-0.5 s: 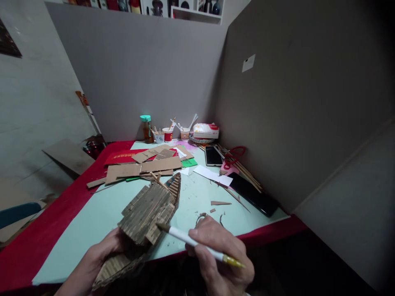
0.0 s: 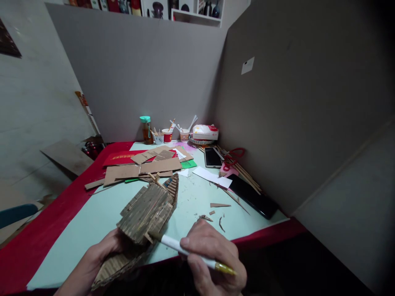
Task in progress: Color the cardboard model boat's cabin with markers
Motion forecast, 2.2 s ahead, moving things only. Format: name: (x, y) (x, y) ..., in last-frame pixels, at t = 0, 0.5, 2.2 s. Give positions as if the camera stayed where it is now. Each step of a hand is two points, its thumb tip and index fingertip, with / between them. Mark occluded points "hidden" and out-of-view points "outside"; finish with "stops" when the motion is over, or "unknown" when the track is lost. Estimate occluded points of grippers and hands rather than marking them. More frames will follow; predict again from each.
white marker with olive-yellow ends: (193, 254) (196, 245) (194, 259)
left hand: (140, 234)/(146, 223) (139, 234)/(146, 220) (139, 239)/(141, 233)
right hand: (197, 257)/(182, 243) (193, 248)/(184, 244) (191, 263)/(180, 249)

